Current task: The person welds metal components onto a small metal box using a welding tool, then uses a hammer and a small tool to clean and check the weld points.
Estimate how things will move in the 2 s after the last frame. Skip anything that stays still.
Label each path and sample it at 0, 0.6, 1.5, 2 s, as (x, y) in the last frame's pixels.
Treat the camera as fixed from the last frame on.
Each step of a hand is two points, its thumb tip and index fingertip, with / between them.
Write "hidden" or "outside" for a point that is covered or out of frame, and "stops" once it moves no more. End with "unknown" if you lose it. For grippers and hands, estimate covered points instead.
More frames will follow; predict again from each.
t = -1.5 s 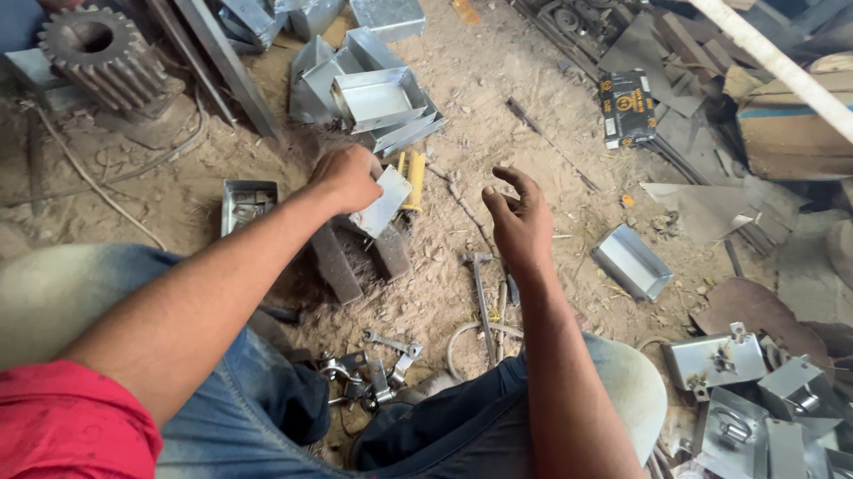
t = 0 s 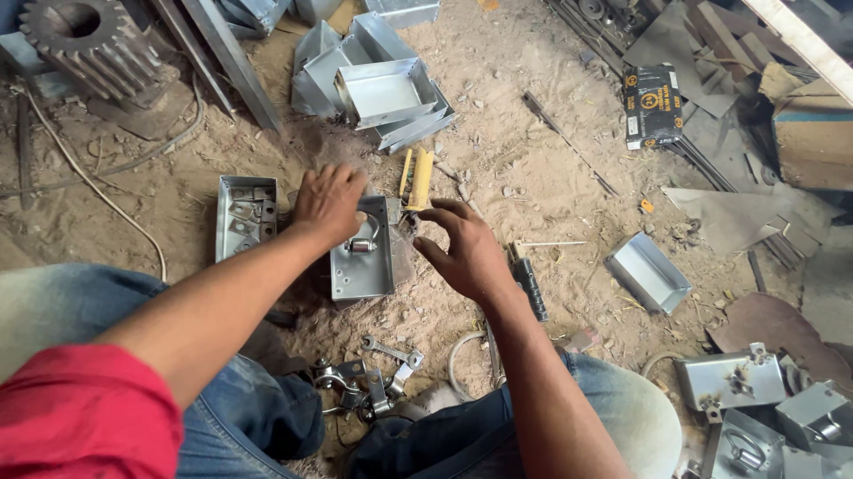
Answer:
left hand: (363, 217)/(360, 189) (344, 216)/(351, 182) (343, 238)/(355, 240) (323, 188)/(319, 175)
right hand: (418, 243)/(423, 216) (419, 246)/(425, 216) (408, 261)/(411, 231) (345, 305)/(348, 290)

